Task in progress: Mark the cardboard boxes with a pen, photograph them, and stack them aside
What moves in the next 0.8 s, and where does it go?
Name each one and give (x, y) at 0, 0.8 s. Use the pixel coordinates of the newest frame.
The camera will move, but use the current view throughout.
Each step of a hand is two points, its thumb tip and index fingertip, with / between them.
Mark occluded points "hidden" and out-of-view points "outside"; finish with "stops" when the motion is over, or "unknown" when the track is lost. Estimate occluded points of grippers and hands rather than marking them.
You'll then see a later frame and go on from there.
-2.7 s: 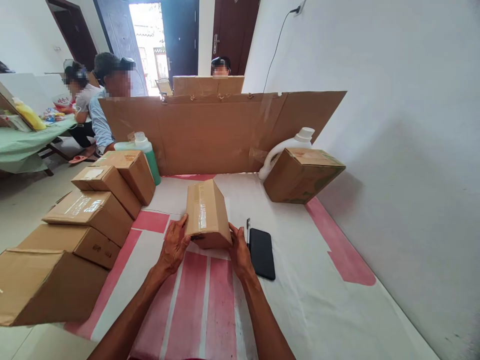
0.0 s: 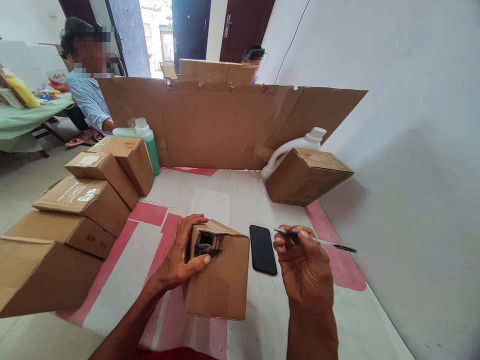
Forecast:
clear pen with black grip: (315, 240) (294, 252)
right hand: (297, 229)/(290, 233) (257, 240)/(255, 240)

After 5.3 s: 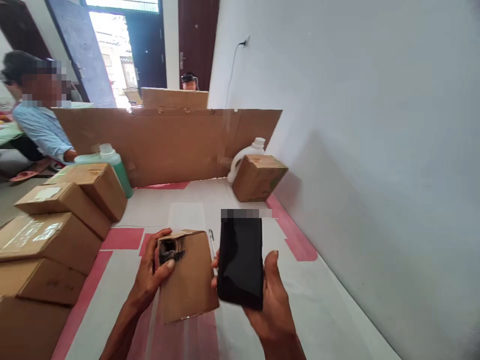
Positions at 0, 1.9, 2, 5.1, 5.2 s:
small plain cardboard box with a blackened corner: (187, 274) (114, 235) (105, 234) (101, 231) (101, 231)
cardboard box with green print: (259, 178) (259, 178) (259, 178) (206, 235) (200, 234)
black smartphone: (241, 259) hidden hidden (254, 262) (254, 262)
left hand: (173, 257)/(169, 232) (100, 264)/(77, 254) (95, 259)/(71, 253) (172, 279)/(166, 255) (165, 273)/(163, 254)
right hand: (264, 246)/(220, 249) (125, 207)/(135, 226) (115, 205)/(125, 220) unknown

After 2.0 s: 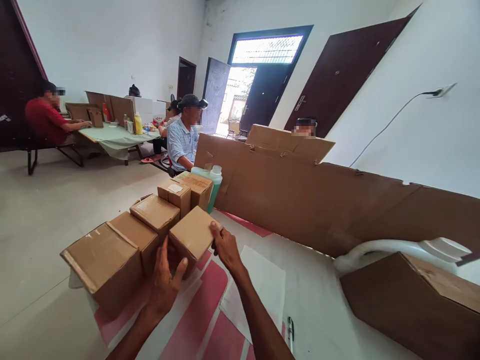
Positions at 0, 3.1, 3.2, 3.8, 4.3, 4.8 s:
cardboard box with green print: (413, 308) (287, 322) (277, 312) (243, 257) (262, 305) (235, 330)
left hand: (183, 258)/(168, 237) (237, 345)/(237, 306) (232, 330)/(233, 302) (223, 257)/(229, 249) (240, 301)/(245, 267) (249, 295)/(244, 262)

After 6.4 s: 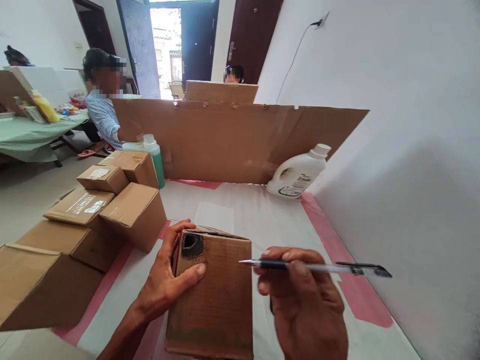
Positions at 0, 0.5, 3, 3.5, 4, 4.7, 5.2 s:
cardboard box with green print: (211, 293) (177, 283) hidden hidden (169, 354) (184, 250) (191, 248)
clear pen with black grip: (315, 267) (274, 262) hidden hidden hidden (247, 262) (247, 262)
black smartphone: hidden hidden (187, 334) (217, 330) (247, 327) (288, 285) (288, 285)
right hand: (294, 256)/(287, 258) (237, 255)/(234, 255) (216, 309)/(147, 348) unknown

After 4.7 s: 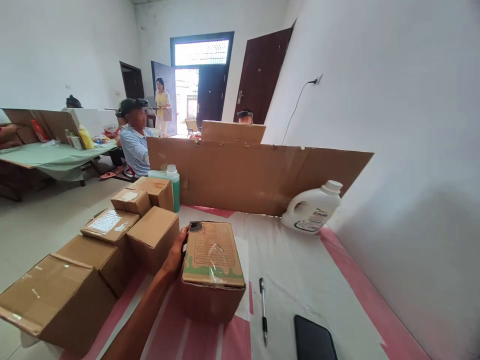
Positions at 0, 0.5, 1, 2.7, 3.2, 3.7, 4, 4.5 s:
small plain cardboard box with a blackened corner: (154, 237) (154, 237) (154, 237) (154, 237) (154, 237) (154, 237) (157, 238) (207, 261)
cardboard box with green print: (212, 270) (218, 271) (207, 298) (347, 232) (344, 230) (330, 232) stops
left hand: (188, 227)/(199, 227) (184, 267)/(189, 263) (150, 304)/(154, 271) (325, 254)/(300, 219) (325, 249)/(298, 225) (202, 324)/(198, 297) (152, 271)/(142, 261) (180, 290)/(177, 276)

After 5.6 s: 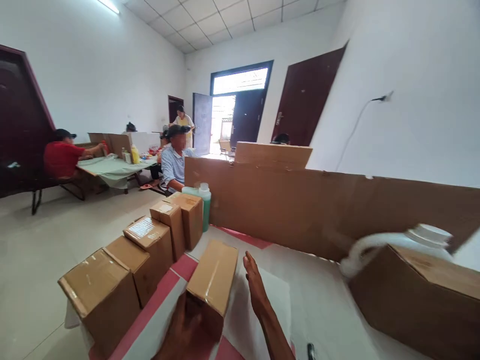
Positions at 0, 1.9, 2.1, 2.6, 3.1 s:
small plain cardboard box with a blackened corner: (212, 286) (258, 342) (258, 336) (262, 344) hidden
clear pen with black grip: (311, 352) (311, 352) (311, 352) outside (335, 357)
left hand: (197, 310)/(189, 289) (249, 324)/(239, 270) (245, 315)/(238, 271) (247, 305)/(244, 276) unknown
right hand: (244, 257)/(239, 251) outside/(270, 330) outside/(287, 351) outside (287, 320)/(281, 322)

